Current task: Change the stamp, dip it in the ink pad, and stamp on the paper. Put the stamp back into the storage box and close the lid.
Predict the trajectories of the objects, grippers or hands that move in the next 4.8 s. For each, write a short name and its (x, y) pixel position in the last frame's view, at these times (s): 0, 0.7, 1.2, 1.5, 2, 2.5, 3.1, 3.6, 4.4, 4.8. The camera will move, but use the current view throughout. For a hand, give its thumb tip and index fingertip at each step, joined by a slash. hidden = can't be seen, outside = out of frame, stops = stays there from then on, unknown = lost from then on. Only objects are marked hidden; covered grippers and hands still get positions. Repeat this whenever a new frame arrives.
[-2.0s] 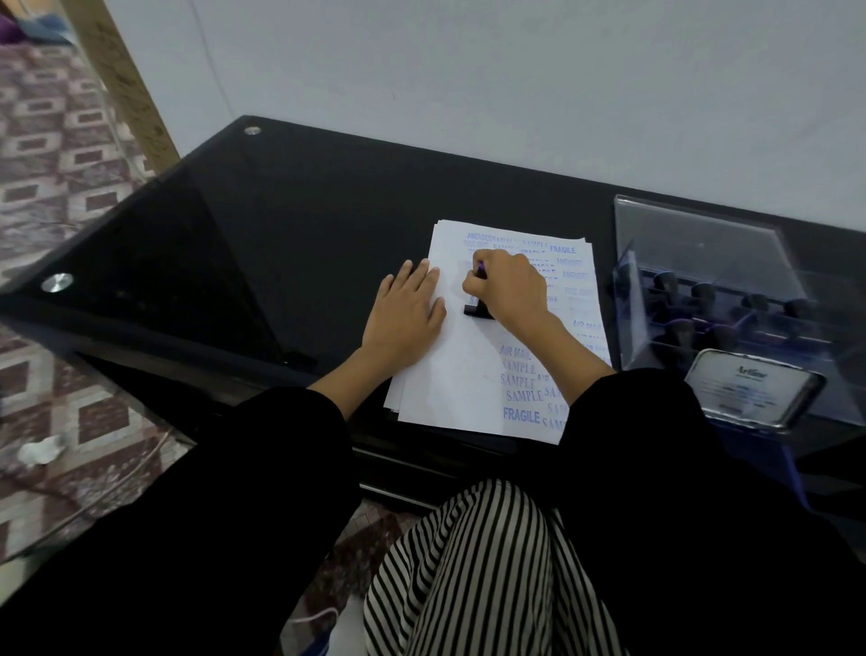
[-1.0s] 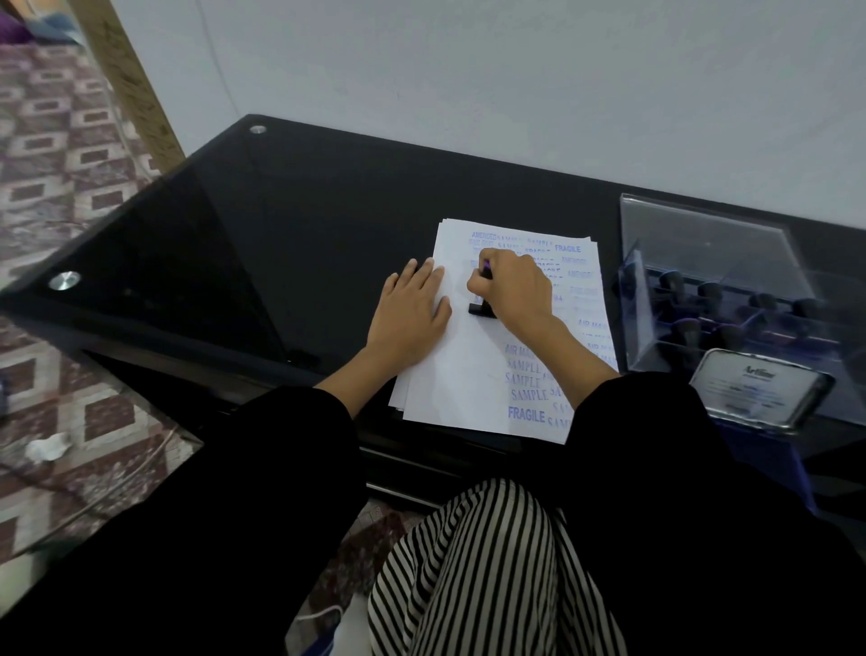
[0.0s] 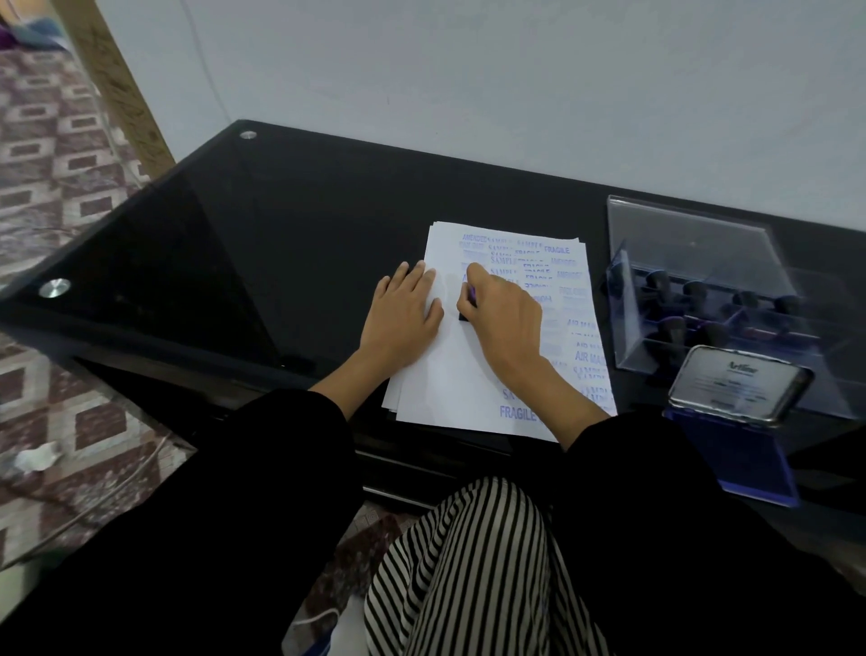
black rubber stamp with purple label: (470, 302) (474, 297) (519, 291) (613, 268) (702, 278) (669, 313) (653, 318) (655, 320) stops
left hand: (434, 296)/(427, 263) (434, 296)/(427, 262) (436, 287)/(438, 261) (491, 272)/(486, 239) (614, 296)/(614, 262) (632, 314)/(618, 291) (627, 324)/(621, 299) (627, 325)/(622, 298) (624, 323)/(624, 296) (618, 319)/(622, 290)
right hand: (477, 283)/(481, 295) (476, 278)/(480, 284) (522, 262)/(537, 283) (616, 236)/(631, 244) (704, 241)/(717, 250) (654, 287)/(663, 296) (638, 300)/(642, 304) (640, 306)/(651, 309) (655, 300)/(663, 297) (650, 312)/(647, 300)

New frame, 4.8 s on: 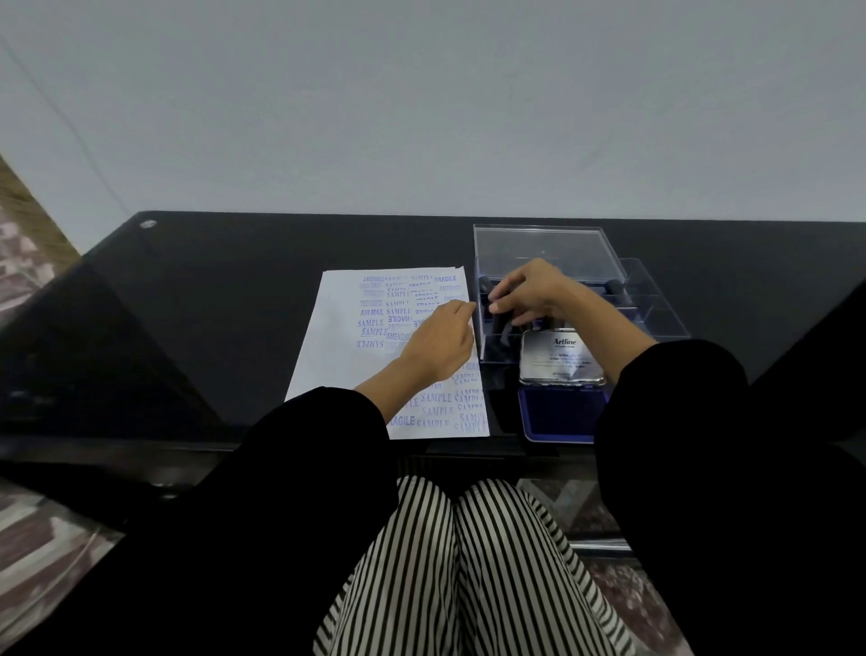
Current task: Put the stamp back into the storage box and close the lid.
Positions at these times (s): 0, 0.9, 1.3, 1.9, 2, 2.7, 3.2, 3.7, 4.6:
Artline ink pad tin: (563, 385) (563, 385) (563, 385) (567, 385) (566, 386) (577, 397) (578, 416) (572, 416) (566, 408)
left hand: (467, 323)/(471, 299) (464, 330)/(476, 302) (491, 307)/(505, 285) (542, 339)/(549, 321) (537, 337)/(547, 324) (558, 366)/(561, 362) (562, 432)/(557, 385) (552, 437)/(535, 380) (540, 411)/(508, 389)
right hand: (490, 312)/(490, 303) (500, 305)/(487, 308) (573, 306)/(556, 307) (596, 348)/(593, 327) (600, 345)/(592, 328) (623, 370)/(613, 364) (605, 430)/(597, 401) (588, 426)/(591, 406) (582, 407)/(606, 399)

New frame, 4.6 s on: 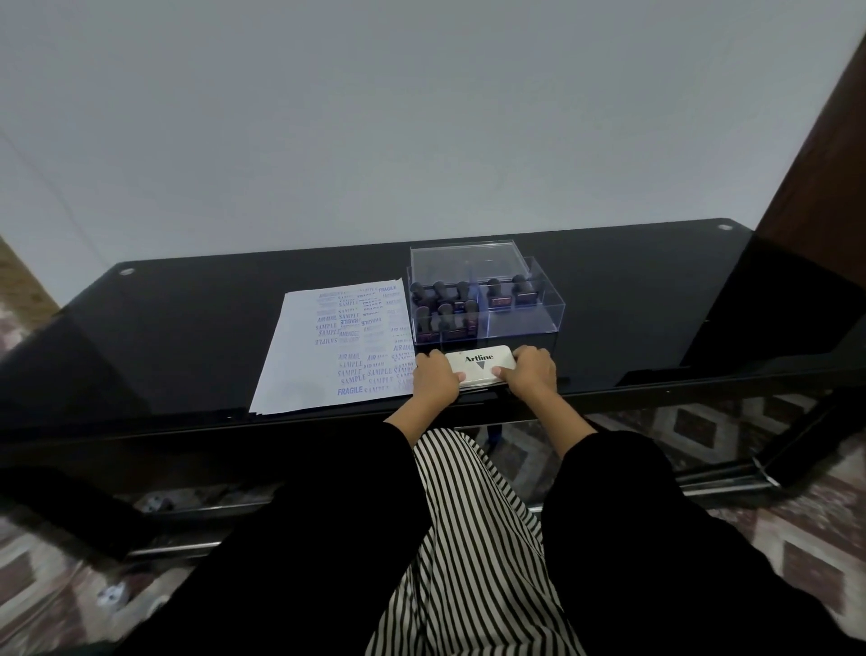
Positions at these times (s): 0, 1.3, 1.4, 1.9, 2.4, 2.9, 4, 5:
Artline ink pad tin: (480, 368) (511, 272) (515, 267) (518, 285) (518, 288) (518, 291) (515, 309) (517, 313)
left hand: (460, 371)/(437, 361) (484, 283)/(476, 272) (487, 279)/(483, 267) (494, 282)/(491, 289) (499, 289)/(499, 288) (514, 311)/(496, 281) (503, 304)/(504, 299) (502, 280)/(499, 284)
right hand: (492, 366)/(513, 360) (537, 260)/(543, 267) (543, 254)/(546, 262) (541, 273)/(546, 279) (526, 294)/(537, 273) (532, 299)/(539, 282) (529, 315)/(508, 299) (510, 287)/(515, 294)

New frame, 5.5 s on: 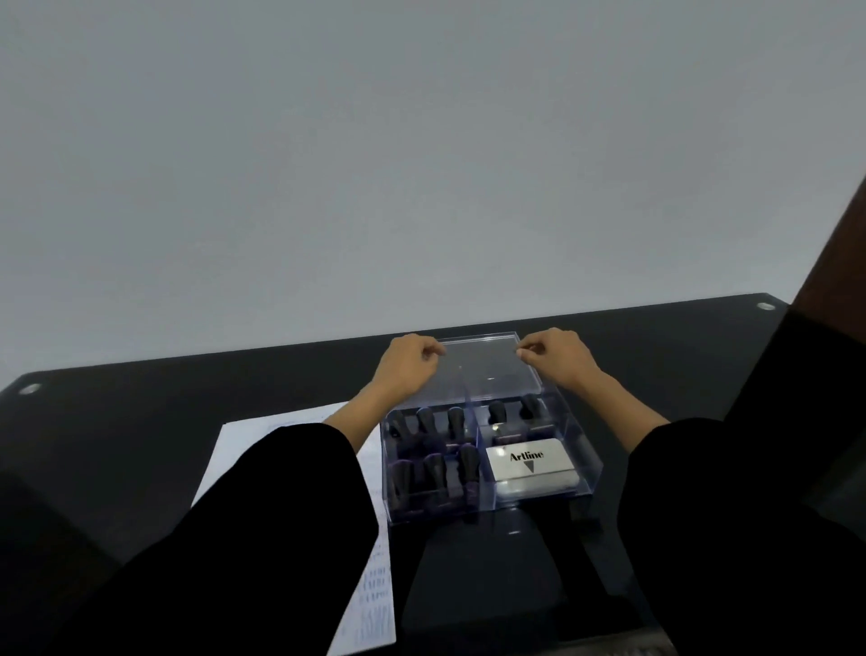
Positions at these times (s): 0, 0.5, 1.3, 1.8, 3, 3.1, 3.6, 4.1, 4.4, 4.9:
clear plastic lid: (476, 367) (458, 368) (462, 332) (482, 392) (481, 427) (480, 425) (472, 412) (447, 367) (438, 350) (431, 331)
clear plastic stamp storage box: (483, 454) (483, 454) (483, 454) (483, 454) (481, 454) (480, 453) (472, 440) (450, 393) (443, 376) (436, 355)
left hand: (427, 353)/(443, 353) (409, 364)/(400, 354) (396, 327)/(390, 315) (401, 382)/(412, 393) (423, 436)/(404, 401) (427, 434)/(408, 403) (425, 419)/(405, 390) (406, 372)/(390, 351) (400, 353)/(386, 335) (394, 334)/(383, 319)
right hand: (520, 349)/(516, 350) (502, 358)/(509, 350) (512, 314)/(519, 293) (547, 377)/(551, 347) (548, 421)/(547, 396) (549, 419)/(546, 399) (537, 405)/(535, 385) (503, 361)/(504, 347) (491, 343)/(492, 331) (481, 324)/(479, 319)

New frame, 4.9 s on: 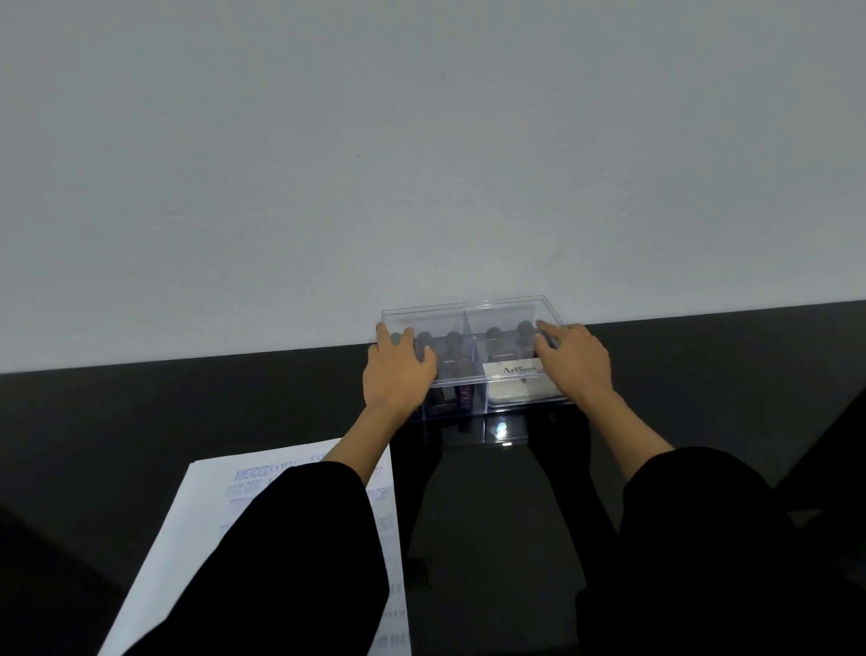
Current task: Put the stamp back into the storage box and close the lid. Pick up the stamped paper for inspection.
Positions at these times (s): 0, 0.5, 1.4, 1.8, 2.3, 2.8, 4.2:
stack of stamped white paper: (237, 507) (237, 507) (237, 507) (237, 507) (310, 597) (288, 563) (282, 393)
left hand: (424, 343)/(409, 321) (422, 332)/(409, 315) (342, 356)/(348, 346) (245, 454)/(264, 437) (181, 627)/(111, 597) (114, 606)/(148, 544) (93, 551)/(102, 485)
right hand: (543, 332)/(537, 325) (541, 325)/(533, 311) (522, 351)/(516, 324) (441, 462)/(428, 429) (369, 613)/(388, 604) (352, 623)/(379, 590) (344, 499)/(345, 447)

